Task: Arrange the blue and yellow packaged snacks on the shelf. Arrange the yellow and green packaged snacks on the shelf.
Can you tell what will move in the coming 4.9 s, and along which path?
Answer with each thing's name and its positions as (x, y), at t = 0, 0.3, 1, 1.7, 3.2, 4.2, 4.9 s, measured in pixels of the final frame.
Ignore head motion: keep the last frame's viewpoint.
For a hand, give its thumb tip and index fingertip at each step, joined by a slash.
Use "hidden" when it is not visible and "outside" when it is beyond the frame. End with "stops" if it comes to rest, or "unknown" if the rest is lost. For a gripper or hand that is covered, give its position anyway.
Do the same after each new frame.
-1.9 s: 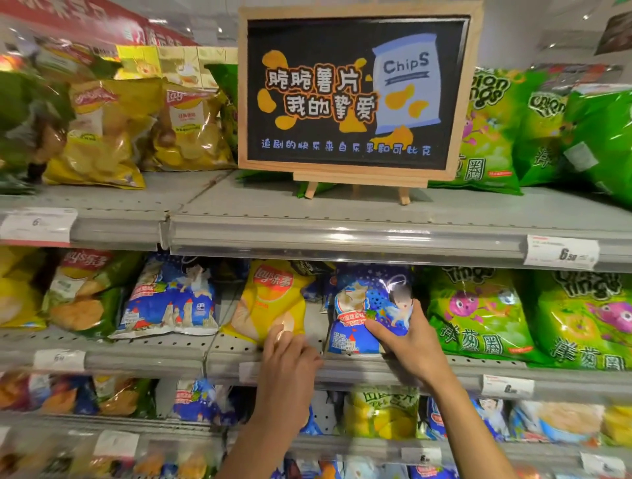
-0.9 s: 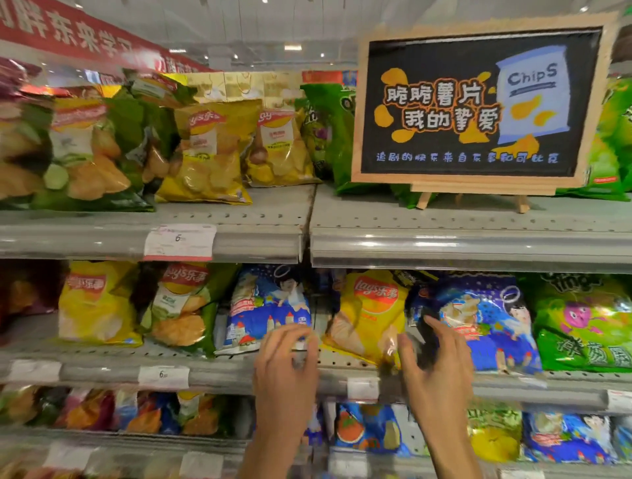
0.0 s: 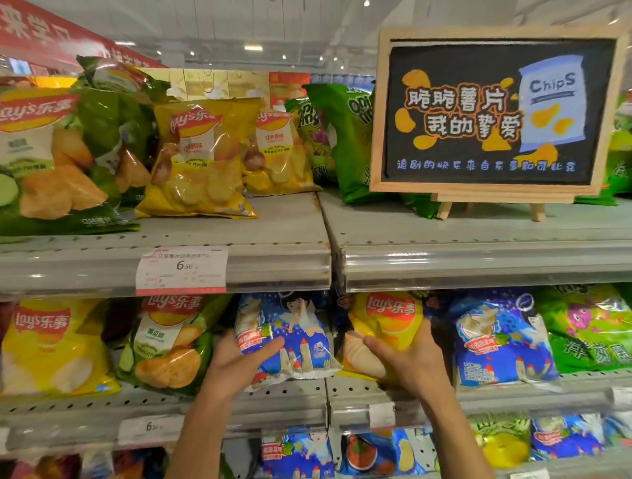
blue snack bag with cartoon angel: (284, 336) (283, 339) (370, 334) (370, 339) (401, 339) stops
yellow Lay's bag with black top: (383, 334) (374, 332) (511, 367) (464, 373) (282, 349) (227, 357) (227, 357)
yellow Lay's chip bag: (54, 348) (54, 348) (54, 348) (54, 348) (54, 348) (54, 348) (88, 347)
left hand: (281, 347)/(268, 332) (281, 360)/(262, 335) (373, 356)/(340, 330) (384, 385)/(353, 345) (220, 406)/(225, 402) outside (50, 357)/(55, 337)
right hand: (366, 342)/(403, 323) (361, 337)/(398, 310) (483, 389)/(528, 364) (438, 405)/(481, 364) (269, 361)/(319, 323) (121, 371)/(209, 335) (148, 351)/(192, 331)

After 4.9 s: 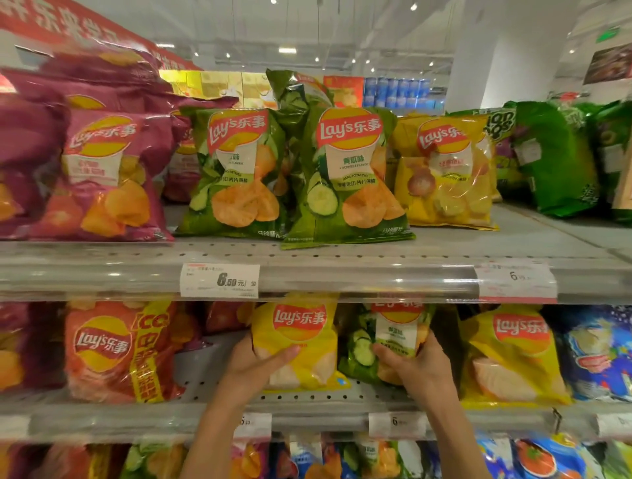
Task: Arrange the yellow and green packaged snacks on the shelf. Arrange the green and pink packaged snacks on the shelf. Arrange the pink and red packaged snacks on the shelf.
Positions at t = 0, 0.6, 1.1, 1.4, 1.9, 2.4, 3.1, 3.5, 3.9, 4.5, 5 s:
yellow Lay's chip bag: (296, 343) (341, 343) (388, 345) (375, 343) (402, 342) stops
green Lay's cucumber chip bag: (388, 343) (464, 364) (514, 386) (462, 381) (315, 347) (292, 342) (323, 341) stops
pink Lay's chip bag: (22, 351) (22, 351) (22, 351) (22, 351) (22, 351) (22, 351) (22, 351) (22, 351) (14, 344) (12, 347) (96, 344)
red Lay's chip bag: (118, 351) (118, 351) (118, 351) (118, 351) (118, 351) (118, 351) (118, 351) (118, 351) (119, 345) (137, 344) (210, 383)
left hand: (297, 352)/(288, 333) (348, 350)/(325, 324) (399, 352)/(391, 343) (384, 381)/(355, 356) (234, 408)/(231, 402) (233, 405)/(230, 406) (152, 403)/(150, 402) outside outside (4, 356)/(9, 323) (104, 358)/(98, 329)
right hand: (372, 351)/(400, 334) (441, 385)/(478, 366) (490, 423)/(523, 396) (445, 419)/(474, 383) (297, 374)/(329, 344) (274, 368)/(306, 340) (260, 363)/(307, 340) (101, 381)/(176, 348) (61, 374)/(167, 318) (100, 355)/(170, 322) (154, 408)/(244, 370)

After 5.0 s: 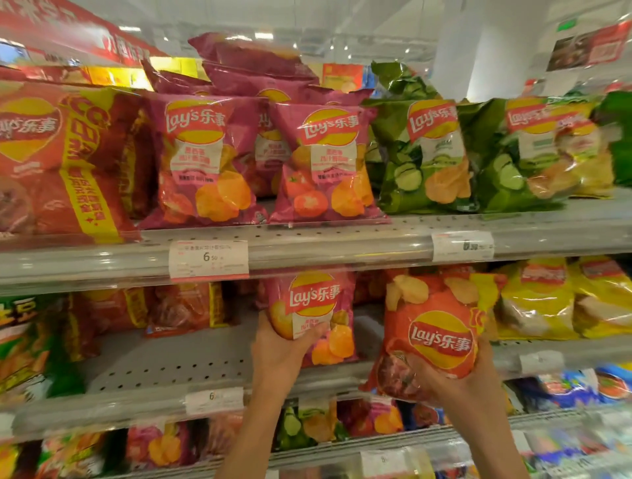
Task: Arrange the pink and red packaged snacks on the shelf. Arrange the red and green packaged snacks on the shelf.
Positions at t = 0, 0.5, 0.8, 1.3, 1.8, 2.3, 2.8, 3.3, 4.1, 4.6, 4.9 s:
pink Lay's chip bag: (311, 316) (314, 320) (295, 323) stops
red Lay's chip bag: (434, 336) (414, 352) (332, 354) (198, 328) (192, 330) (194, 327) (209, 328) stops
green potato sticks bag with chef: (30, 351) (30, 351) (30, 351) (30, 351) (30, 351) (30, 351) (30, 351) (10, 347) (2, 349) (86, 356) (95, 369)
left hand: (328, 326)/(282, 307) (330, 342)/(275, 323) (231, 377)/(201, 374) (129, 402)/(115, 403) (133, 392)/(125, 394) (124, 395)/(120, 390) outside outside outside outside outside
right hand: (405, 359)/(452, 324) (388, 386)/(430, 343) (295, 402)/(353, 337) (139, 343)/(214, 310) (137, 344)/(210, 309) (159, 347)/(227, 314) (65, 355)/(103, 328) outside/(51, 315) outside/(53, 315) (7, 381)/(107, 338) outside/(125, 353)

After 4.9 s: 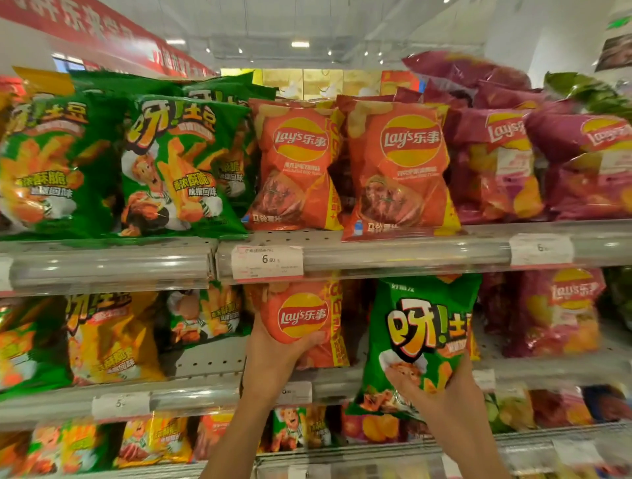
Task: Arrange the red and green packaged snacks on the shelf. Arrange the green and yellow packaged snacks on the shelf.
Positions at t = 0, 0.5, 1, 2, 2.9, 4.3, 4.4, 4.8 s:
red Lay's chip bag: (301, 323) (301, 323) (318, 320) stops
green potato sticks bag with chef: (420, 344) (401, 363) (208, 386) (193, 330) (182, 330) stops
green potato sticks bag with chef: (28, 351) (28, 351) (28, 351) (28, 351) (28, 351) outside outside outside
yellow potato sticks bag with chef: (114, 338) (114, 338) (114, 338) (114, 338) (114, 338) (90, 336) (83, 336) (74, 372)
left hand: (325, 335)/(282, 305) (316, 356)/(279, 320) (116, 394)/(122, 387) (94, 398)/(94, 394) (50, 392)/(51, 385) outside outside (1, 359)/outside
right hand: (388, 378)/(435, 332) (363, 405)/(411, 343) (163, 438)/(248, 369) (160, 339)/(248, 304) (144, 365)/(179, 337) (49, 337)/(120, 317) (28, 335)/(127, 314) (45, 385)/(90, 384)

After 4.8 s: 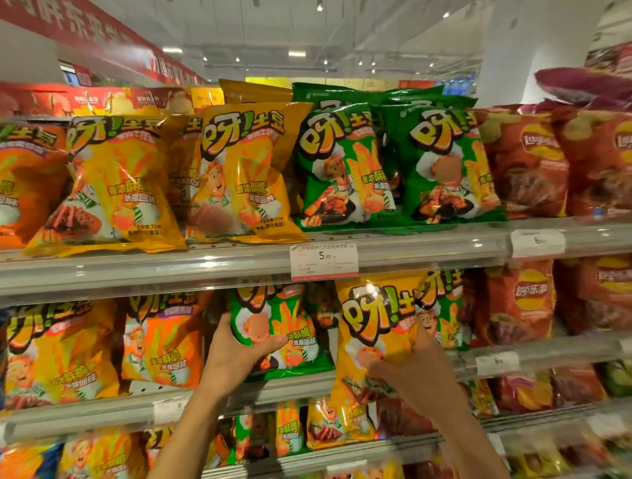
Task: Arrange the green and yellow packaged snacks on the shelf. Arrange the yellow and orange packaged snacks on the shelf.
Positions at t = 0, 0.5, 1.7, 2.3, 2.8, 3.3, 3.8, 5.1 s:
green potato sticks bag with chef: (276, 331) (340, 317) (346, 320) stops
yellow potato sticks bag with chef: (380, 346) (477, 352) (243, 373) (249, 332) (255, 331) (223, 334) stops
yellow potato sticks bag with chef: (61, 354) (61, 354) (61, 354) (61, 354) (61, 354) (61, 354) (61, 354) outside
orange potato sticks bag with chef: (165, 341) (165, 341) (165, 341) (165, 341) (165, 341) (165, 341) (165, 341) (143, 350)
left hand: (284, 341)/(255, 314) (353, 331)/(318, 306) (160, 406)/(158, 399) (152, 408)/(154, 399) (156, 394)/(154, 398) (146, 395)/(147, 395) (25, 368)/outside (10, 381)/(1, 352)
right hand: (360, 357)/(392, 356) (453, 392)/(473, 357) (210, 409)/(246, 391) (221, 336)/(264, 309) (237, 357)/(259, 315) (210, 354)/(251, 337) (134, 355)/(188, 326) (113, 359)/(163, 340)

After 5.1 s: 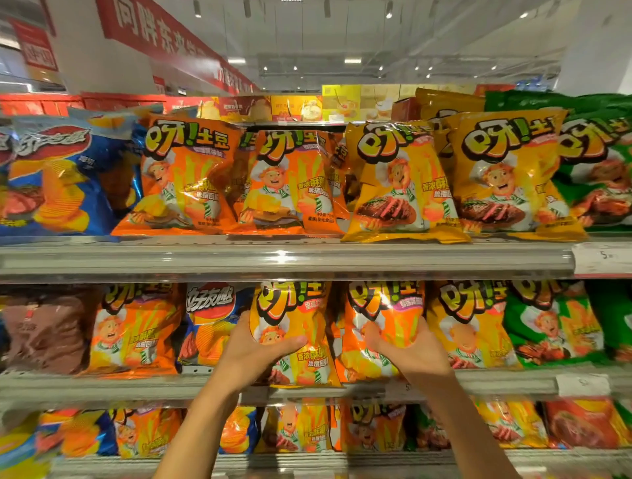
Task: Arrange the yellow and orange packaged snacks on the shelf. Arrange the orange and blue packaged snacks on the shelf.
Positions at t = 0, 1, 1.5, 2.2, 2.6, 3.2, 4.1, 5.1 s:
yellow potato sticks bag with chef: (291, 334) (387, 322) (373, 319) (390, 324) stops
orange potato sticks bag with chef: (381, 331) (529, 363) (444, 369) (300, 335) (296, 326) (302, 324) (290, 326) (290, 326)
left hand: (302, 345)/(282, 321) (411, 330)/(359, 304) (383, 363)/(349, 324) (204, 386)/(202, 380) (203, 378)/(201, 380) (207, 378)/(198, 381) (137, 335)/(128, 317) (114, 334)/(117, 316)
right hand: (365, 336)/(389, 324) (509, 396)/(524, 388) (420, 404)/(436, 390) (277, 346)/(302, 331) (276, 331)/(311, 312) (297, 343)/(335, 317) (187, 328)/(241, 307) (182, 327)/(232, 308)

